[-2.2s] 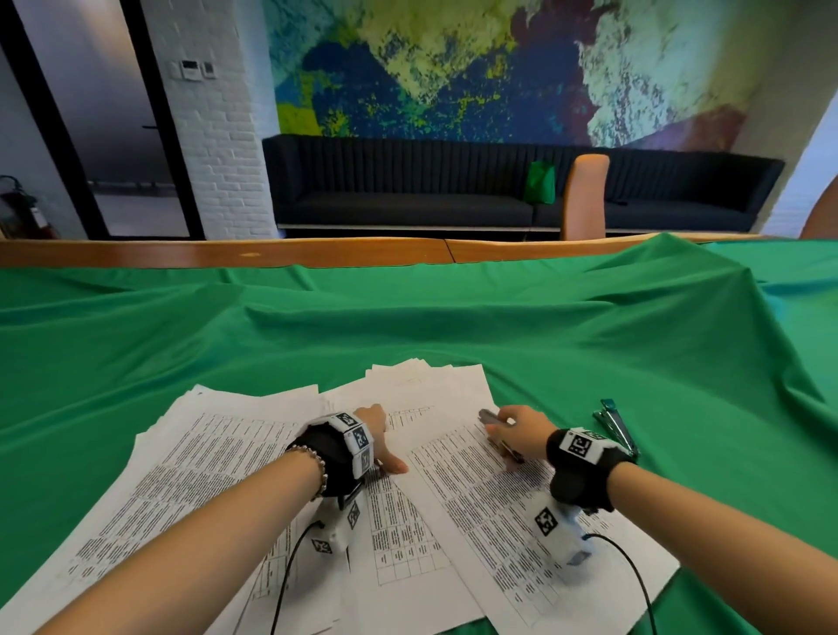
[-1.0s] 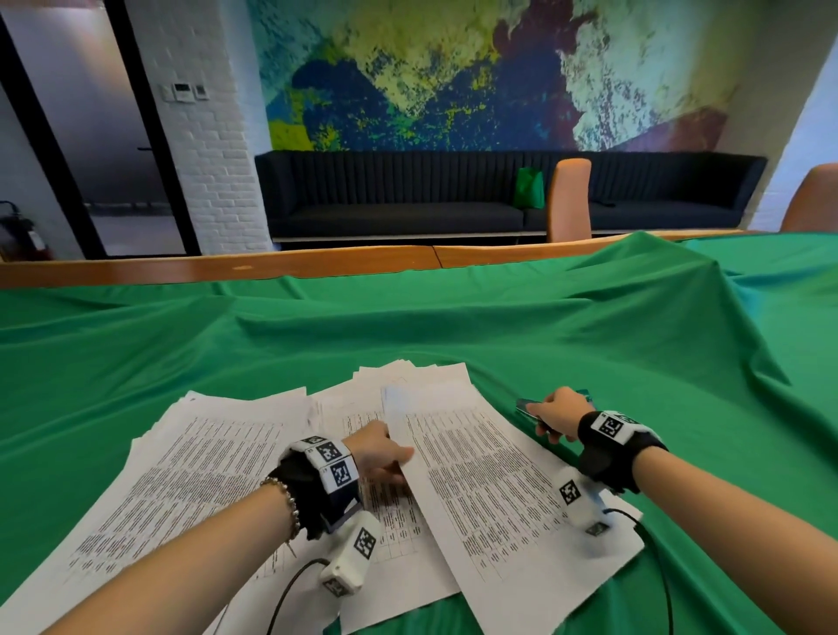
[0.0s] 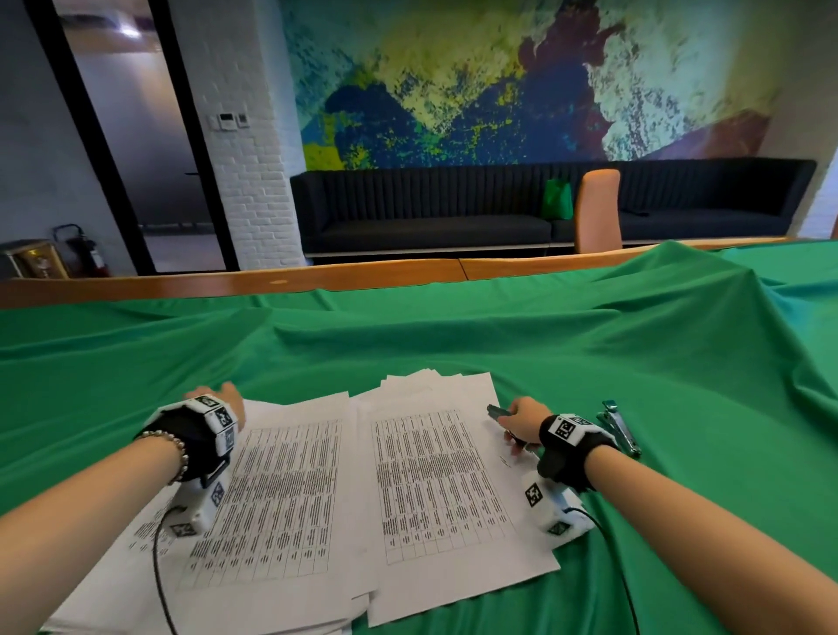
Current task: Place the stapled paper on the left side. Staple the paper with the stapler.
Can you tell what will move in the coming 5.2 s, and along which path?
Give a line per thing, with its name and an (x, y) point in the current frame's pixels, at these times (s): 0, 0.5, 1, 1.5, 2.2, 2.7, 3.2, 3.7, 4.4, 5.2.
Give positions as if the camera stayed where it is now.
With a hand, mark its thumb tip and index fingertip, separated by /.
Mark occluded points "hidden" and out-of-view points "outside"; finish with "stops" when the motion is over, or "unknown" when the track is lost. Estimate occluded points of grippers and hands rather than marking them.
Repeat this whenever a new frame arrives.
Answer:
small gray metal stapler: (501, 415) (452, 407) (456, 402) (460, 425) (446, 442) (428, 439) (416, 441) (411, 437) (427, 423) (409, 445)
set of printed sheets: (272, 500) (258, 462) stops
set of printed sheets: (441, 484) (441, 484) (430, 459) (473, 491) (487, 511) (480, 504) (470, 499) stops
left hand: (244, 415)/(221, 402) (374, 406)/(366, 393) (388, 407)/(382, 401) (410, 420)/(402, 419) (399, 445)/(395, 430) (420, 469)/(391, 443) (419, 471)/(390, 437) (401, 462)/(386, 436) (413, 470)/(391, 431) (404, 472)/(384, 444)
right hand: (497, 417)/(508, 426) (435, 423)/(454, 405) (447, 407)/(458, 403) (459, 428)/(461, 426) (447, 445)/(452, 443) (427, 439)/(431, 443) (417, 440)/(426, 448) (412, 438)/(420, 445) (424, 422)/(430, 431) (413, 445)/(422, 450)

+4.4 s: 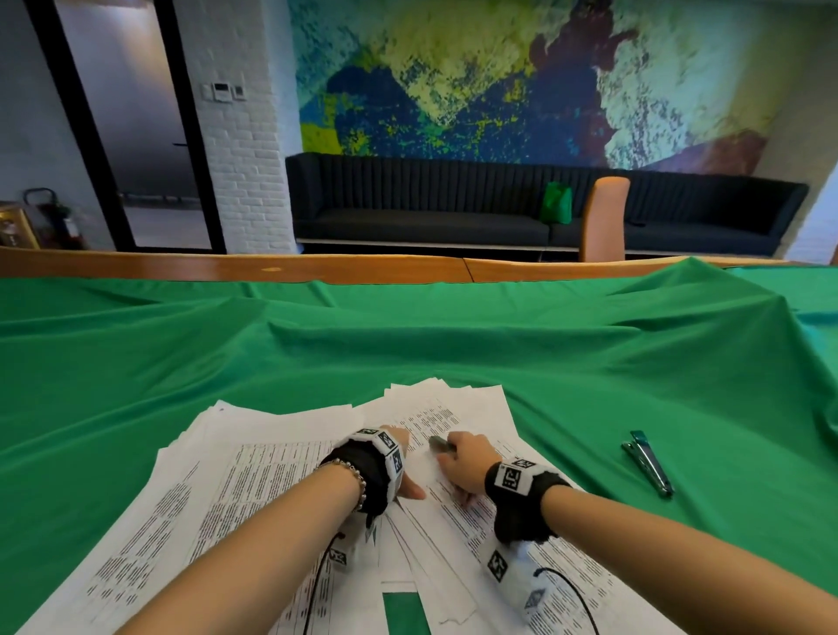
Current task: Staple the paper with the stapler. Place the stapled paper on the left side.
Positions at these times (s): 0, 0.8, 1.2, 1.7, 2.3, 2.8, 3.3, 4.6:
small gray metal stapler: (441, 446) (421, 473) (419, 470) (436, 456) (483, 444) (441, 470) (558, 458) (513, 441)
set of printed sheets: (491, 537) (496, 546) (493, 547) (495, 545) (522, 540) (517, 553) (533, 543) (495, 527)
left hand: (424, 499)/(397, 450) (414, 502)/(391, 467) (408, 503)/(389, 463) (412, 495)/(389, 455) (420, 503)/(392, 459) (411, 497)/(386, 459) (411, 498)/(388, 463) (403, 431)/(407, 436)
right hand: (438, 446)/(444, 456) (426, 473)/(436, 478) (416, 471)/(428, 485) (439, 457)/(442, 456) (471, 469)/(472, 431) (442, 482)/(429, 439) (551, 470)/(566, 467) (509, 457)/(504, 444)

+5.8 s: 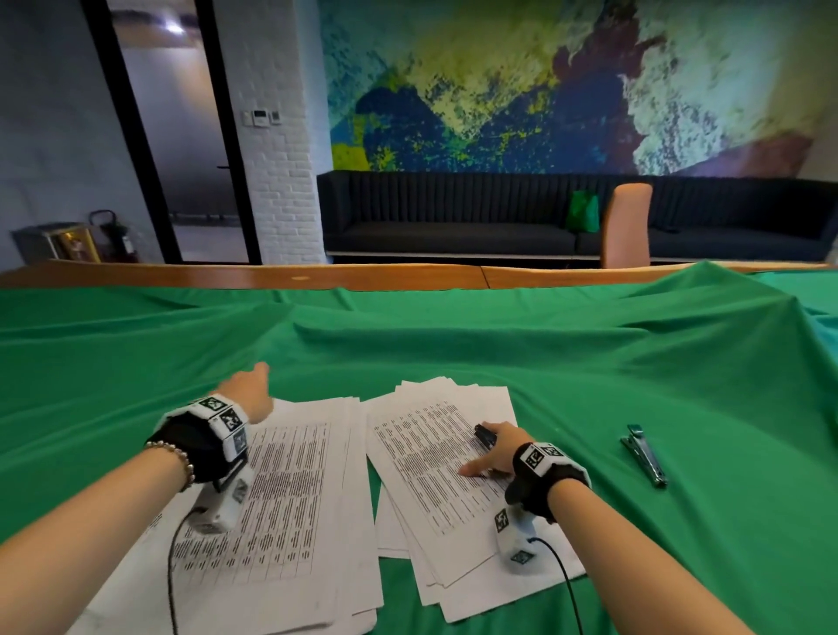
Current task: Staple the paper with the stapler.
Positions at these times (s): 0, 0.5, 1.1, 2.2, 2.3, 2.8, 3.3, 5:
small gray metal stapler: (486, 436) (492, 441) (496, 446) (496, 446) (497, 446) (520, 420) (514, 435) (433, 461)
set of printed sheets: (439, 469) (439, 469) (449, 473) (443, 472) (445, 474) (453, 458) (495, 530) (501, 542)
left hand: (264, 397)/(265, 371) (386, 439)/(377, 433) (396, 425)/(378, 421) (390, 413)/(385, 402) (390, 411)/(376, 385) (391, 392)/(406, 372) (401, 462)/(417, 455) (422, 495)/(411, 457)
right hand: (456, 473)/(484, 422) (462, 477)/(488, 428) (468, 481)/(488, 435) (469, 479)/(488, 434) (468, 479)/(487, 434) (499, 429)/(504, 426) (498, 442)/(502, 443) (427, 455)/(445, 470)

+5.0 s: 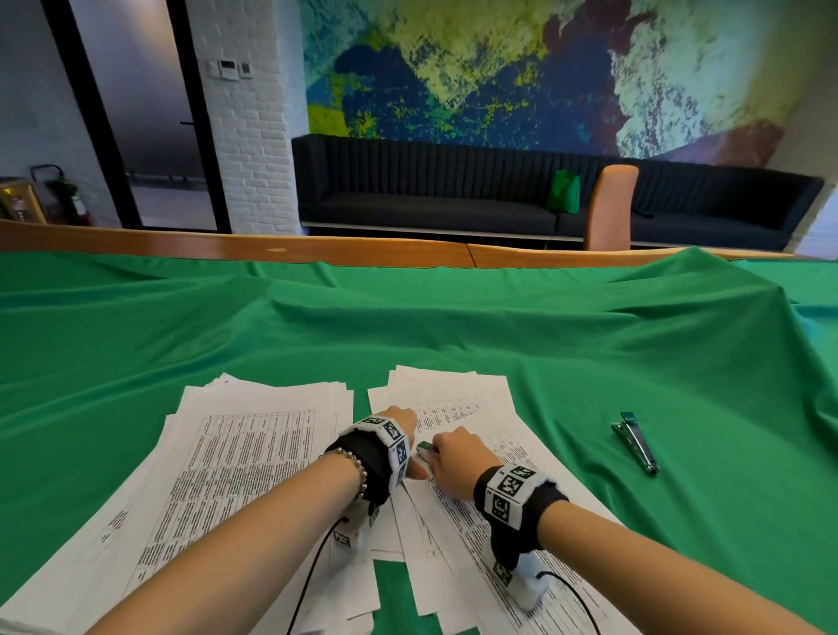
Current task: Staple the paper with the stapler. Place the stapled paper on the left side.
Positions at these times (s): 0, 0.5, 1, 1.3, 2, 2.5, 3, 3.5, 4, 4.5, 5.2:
small gray metal stapler: (427, 450) (423, 448) (430, 435) (460, 425) (573, 430) (599, 452) (608, 448) (573, 421) (607, 408) (618, 408) (536, 426)
set of printed sheets: (495, 530) (507, 532) (508, 527) (516, 519) (529, 531) (526, 528) (497, 509) (498, 502) (514, 388) (527, 320) (281, 477)
left hand: (414, 484)/(402, 445) (405, 479)/(399, 440) (421, 466)/(408, 440) (434, 480)/(397, 438) (426, 471)/(396, 428) (426, 466)/(404, 436) (401, 420)/(385, 389) (404, 403)/(395, 381) (423, 295)/(419, 293) (433, 221)/(435, 219) (214, 358)/(204, 340)
right hand: (421, 445)/(439, 459) (423, 449)/(437, 457) (433, 443)/(432, 443) (455, 432)/(462, 435) (563, 421)/(572, 435) (589, 441)/(602, 456) (599, 442)/(620, 461) (561, 415)/(578, 435) (596, 397)/(612, 420) (606, 395)/(623, 420) (522, 416)/(542, 438)

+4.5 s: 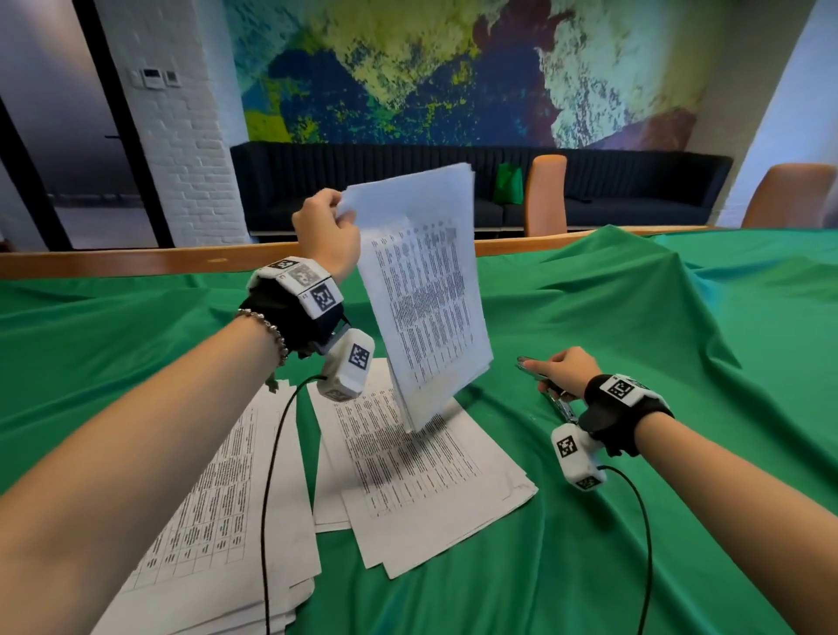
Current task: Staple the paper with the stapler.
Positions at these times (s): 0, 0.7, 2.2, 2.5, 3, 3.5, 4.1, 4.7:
small gray metal stapler: (534, 371) (464, 396) (407, 404) (423, 396) (391, 420) (376, 419) stops
set of printed sheets: (423, 295) (223, 473) (194, 467) stops
set of printed sheets: (409, 458) (409, 458) (393, 447) (409, 459) (443, 494) (436, 483) (430, 468) (453, 465)
left hand: (344, 215)/(347, 213) (145, 367)/(133, 351) (329, 375)/(324, 370) (342, 378)/(333, 371) (359, 433)/(351, 406) (380, 446)/(353, 425) (342, 447)/(342, 426) (342, 451)/(348, 419)
right hand: (523, 361)/(539, 381) (451, 389)/(470, 406) (405, 411)/(414, 410) (419, 402)/(430, 404) (390, 427)/(399, 425) (379, 417)/(387, 429) (365, 418)/(382, 426) (369, 421)/(375, 426)

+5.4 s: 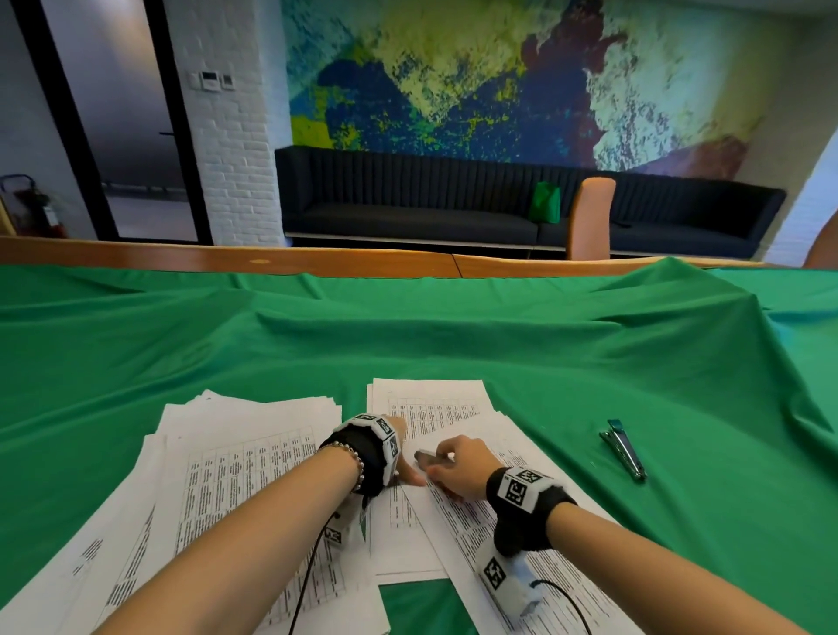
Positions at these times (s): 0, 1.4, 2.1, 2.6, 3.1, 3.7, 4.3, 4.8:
small gray metal stapler: (432, 460) (417, 455) (418, 449) (421, 445) (430, 451) (444, 452) (447, 438) (460, 436)
set of printed sheets: (517, 537) hidden hidden hidden (530, 535) (526, 518) (543, 515) (548, 519)
right hand: (427, 463)/(433, 467) (416, 461)/(420, 460) (414, 452)/(422, 459) (411, 446)/(426, 462) (421, 453)/(435, 468) (436, 455)/(441, 463) (440, 436)/(437, 445) (454, 436)/(453, 440)

